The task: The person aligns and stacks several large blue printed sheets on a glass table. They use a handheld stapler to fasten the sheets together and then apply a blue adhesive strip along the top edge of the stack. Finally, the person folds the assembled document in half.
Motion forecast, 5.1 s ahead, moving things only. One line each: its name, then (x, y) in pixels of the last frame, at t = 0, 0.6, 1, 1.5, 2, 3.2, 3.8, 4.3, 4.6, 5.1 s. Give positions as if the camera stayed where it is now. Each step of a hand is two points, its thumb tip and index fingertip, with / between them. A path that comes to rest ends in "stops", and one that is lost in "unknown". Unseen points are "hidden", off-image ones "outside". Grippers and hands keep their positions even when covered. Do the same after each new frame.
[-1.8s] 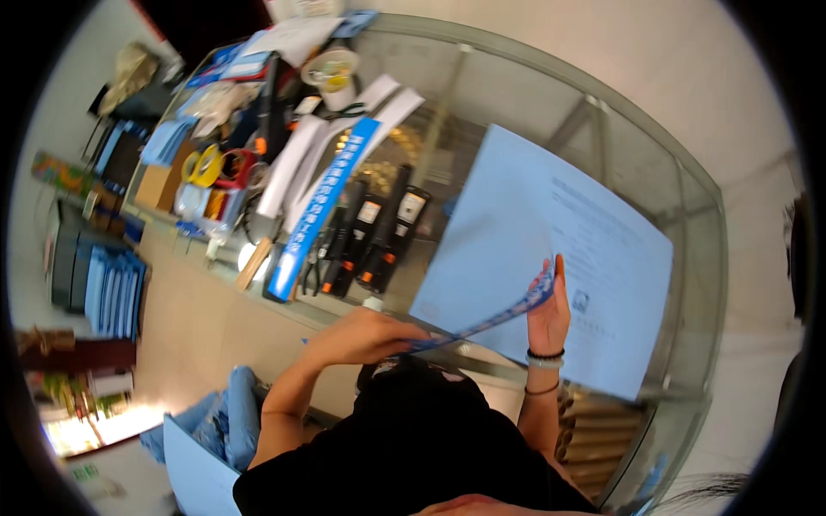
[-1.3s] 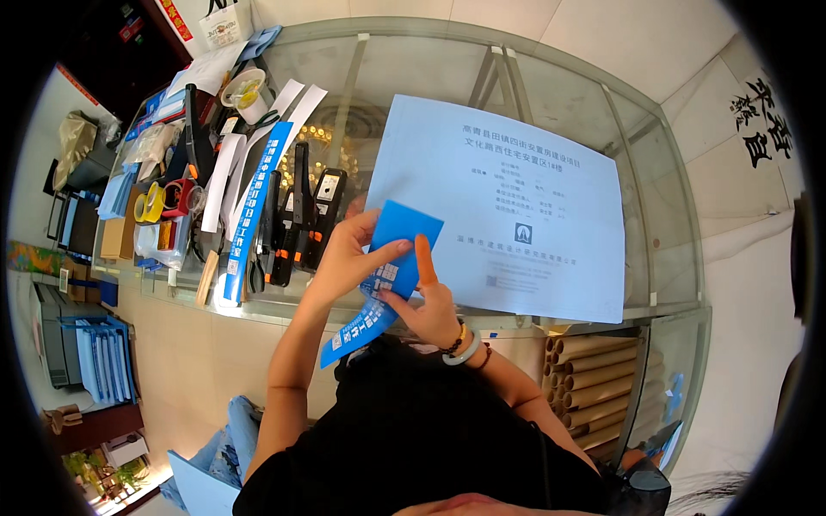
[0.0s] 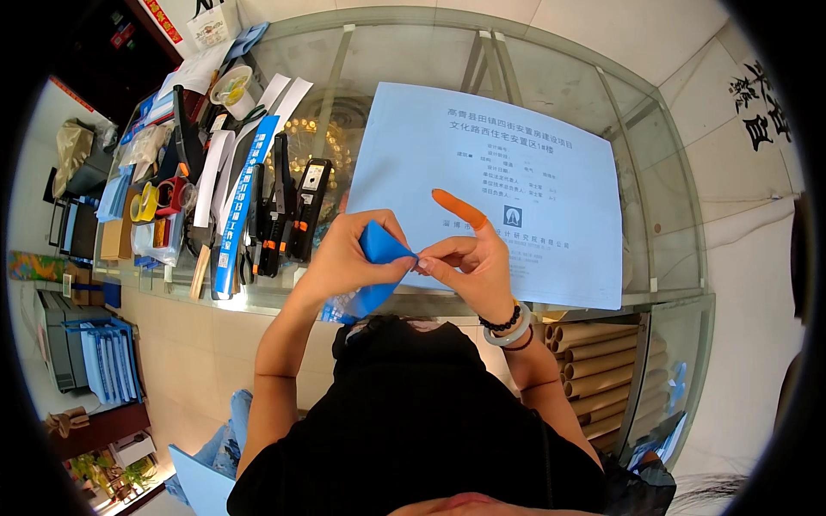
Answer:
blue printed adhesive strip: (372, 284) (383, 278) (375, 291) (361, 288) (388, 262) (303, 286) (281, 288) (248, 289) (175, 318) (138, 381)
white backing paper strip: hidden hidden hidden hidden hidden hidden hidden (271, 261) (268, 241) (218, 209)
left hand: (411, 265)/(398, 255) (414, 262)/(405, 252) (405, 280)/(391, 263) (394, 279)/(398, 252) (404, 269)/(402, 244) (300, 302)/(295, 287) (283, 298)/(275, 286) (206, 281)/(211, 282) (133, 369)/(134, 359) (133, 487)/(137, 488)
right hand: (428, 263)/(441, 202) (430, 256)/(441, 205) (422, 272)/(422, 210) (416, 275)/(428, 205) (423, 253)/(446, 201) (315, 291)/(313, 219) (295, 285)/(285, 220) (309, 261)/(298, 206) (389, 182)/(361, 156) (405, 29)/(391, 24)

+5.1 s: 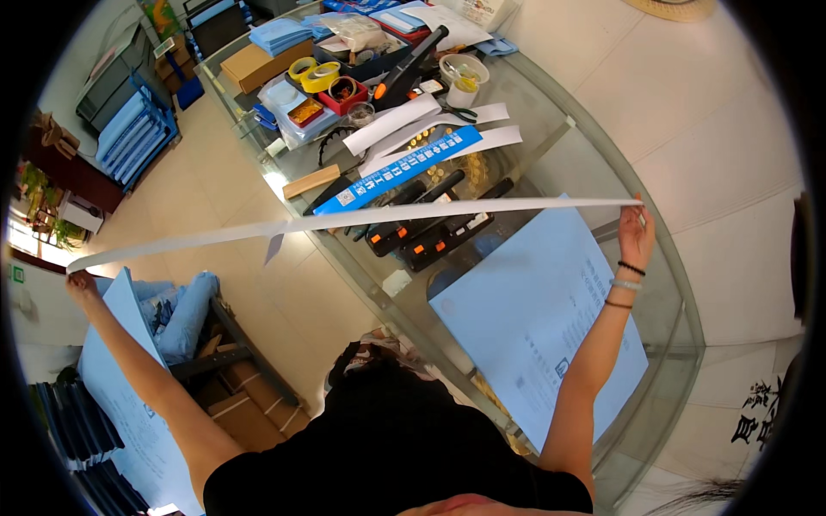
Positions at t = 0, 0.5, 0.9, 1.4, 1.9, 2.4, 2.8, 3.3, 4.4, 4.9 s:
blue printed adhesive strip: (206, 237) (102, 287) (104, 248) (267, 142) (660, 369) (663, 382) (655, 319) (632, 277) (504, 239) (498, 244)
white backing paper strip: (465, 206) (455, 176) (424, 82) hidden hidden hidden hidden hidden hidden hidden
left hand: (64, 265)/(67, 270) (44, 304)/(45, 300) (67, 235)/(73, 220) (210, 134)/(226, 129) (679, 393)/(700, 366) (515, 398)/(531, 364) (524, 369)/(511, 320) (505, 338)/(507, 325) (430, 299)/(426, 301) (423, 303)/(417, 302)
right hand: (641, 209)/(635, 191) (518, 59)/(518, 57) (505, 2)/outside (483, 116)/(458, 76) (712, 369)/(746, 282) (761, 348)/(790, 304) (756, 287)/(780, 235) (735, 201)/(742, 167) (566, 193)/(569, 169) (559, 200)/(564, 175)

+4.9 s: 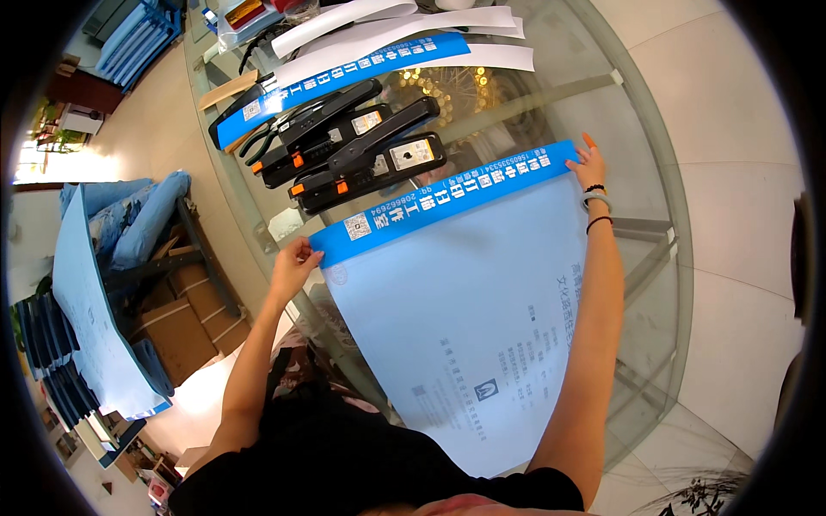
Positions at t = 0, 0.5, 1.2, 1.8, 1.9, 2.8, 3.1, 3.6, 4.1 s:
stack of large blue printed sheets: (467, 320) (467, 320) (467, 320) (467, 320) (467, 320) (467, 320) (467, 320) (467, 320) (499, 335)
left hand: (320, 253)/(316, 250) (320, 255)/(313, 250) (322, 258)/(311, 251) (431, 264)/(434, 221) (428, 268)/(427, 224) (323, 290)/(308, 260) (315, 288)/(309, 261) (335, 277)/(322, 252) (349, 249)/(343, 241)
right hand: (565, 162)/(583, 134) (562, 164)/(580, 138) (565, 164)/(586, 145) (467, 214)/(472, 181) (482, 210)/(488, 178) (350, 268)/(352, 236) (341, 267)/(347, 234) (351, 311)/(355, 286) (443, 405)/(456, 393)

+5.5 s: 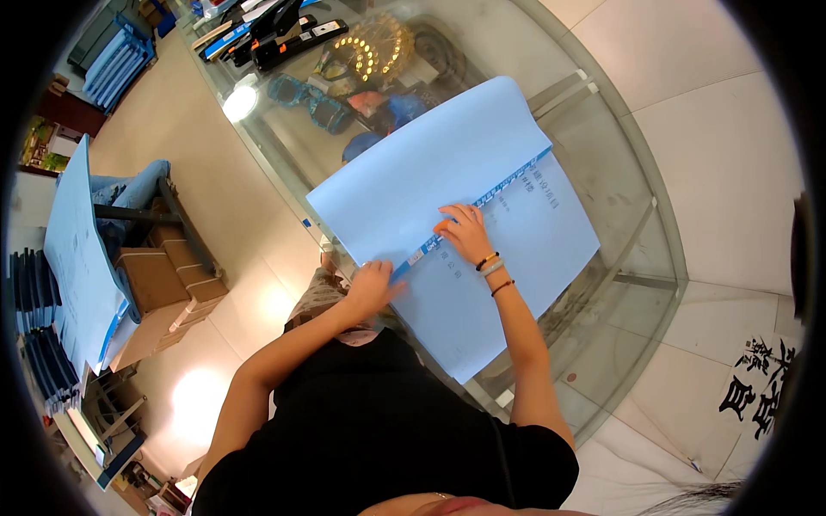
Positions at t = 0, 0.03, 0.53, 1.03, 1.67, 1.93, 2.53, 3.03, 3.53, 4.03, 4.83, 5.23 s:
blue printed adhesive strip: (475, 206) (477, 204) (474, 206) (486, 197) (486, 192) (473, 205) (457, 218) (472, 204) (463, 205) (436, 199) (394, 137) (363, 61)
stack of large blue printed sheets: (458, 226) (458, 227) (462, 217) (461, 216) (470, 208) (470, 209) (467, 212) (465, 214) (449, 207) (435, 202) (442, 202) (450, 190)
left hand: (401, 287)/(388, 271) (398, 284)/(385, 270) (419, 250)/(420, 231) (484, 197)/(477, 193) (473, 200)/(492, 186) (457, 237)/(470, 214) (408, 286)/(415, 253) (358, 300)/(377, 277) (322, 229)/(347, 213) (316, 209)/(334, 188) (278, 147)/(284, 140) (286, 127)/(285, 137)
right hand: (444, 233)/(443, 229) (442, 233)/(442, 228) (486, 182)/(487, 167) (532, 157)/(533, 155) (513, 153)/(527, 136) (510, 148)/(525, 131) (471, 172)/(495, 156) (445, 199)/(472, 182) (405, 252)/(432, 242) (410, 250)/(421, 235) (478, 329)/(491, 327) (479, 360)/(487, 364)

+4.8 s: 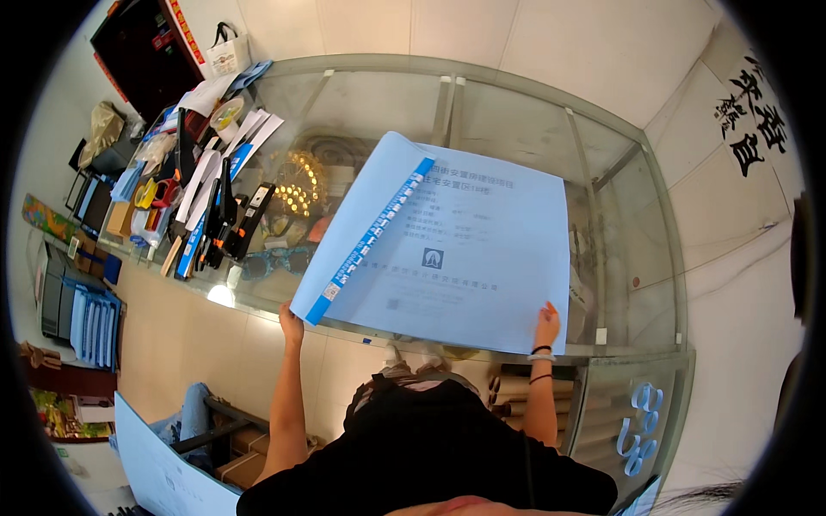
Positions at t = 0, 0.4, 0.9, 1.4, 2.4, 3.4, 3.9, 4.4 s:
blue printed adhesive strip: (369, 237) (305, 202) (285, 220) stops
stack of large blue printed sheets: (439, 252) (436, 240) (400, 232) stops
large blue document with blue binding: (161, 475) (161, 475) (161, 475) (161, 475) (172, 507) (160, 511) outside (155, 428)
left hand: (294, 307)/(294, 299) (288, 289)/(293, 297) (283, 306)/(288, 309) (276, 474)/(275, 470) outside outside outside (275, 311)/(265, 304)
right hand: (536, 311)/(543, 302) (557, 331)/(565, 329) (563, 310)/(573, 304) (408, 233)/(402, 215) (124, 426)/(116, 417) (109, 462)/(108, 448) unknown

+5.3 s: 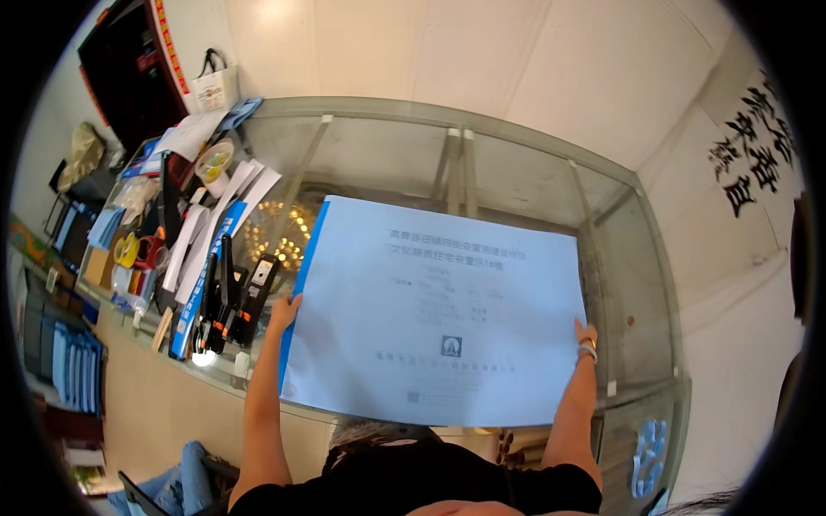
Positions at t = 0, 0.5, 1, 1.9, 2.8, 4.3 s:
large blue document with blue binding: (445, 310) (438, 309) (428, 320) (444, 325) (455, 323) (435, 320)
left hand: (297, 298)/(291, 306) (291, 316)/(287, 303) (292, 402)/(276, 360) (287, 396)/(276, 361) (279, 356)/(270, 356) (302, 347)/(298, 345)
right hand: (576, 315)/(582, 326) (580, 331)/(581, 333) (581, 399)/(583, 393) (572, 394)/(578, 390) (563, 390)/(574, 394) (574, 385)/(574, 382)

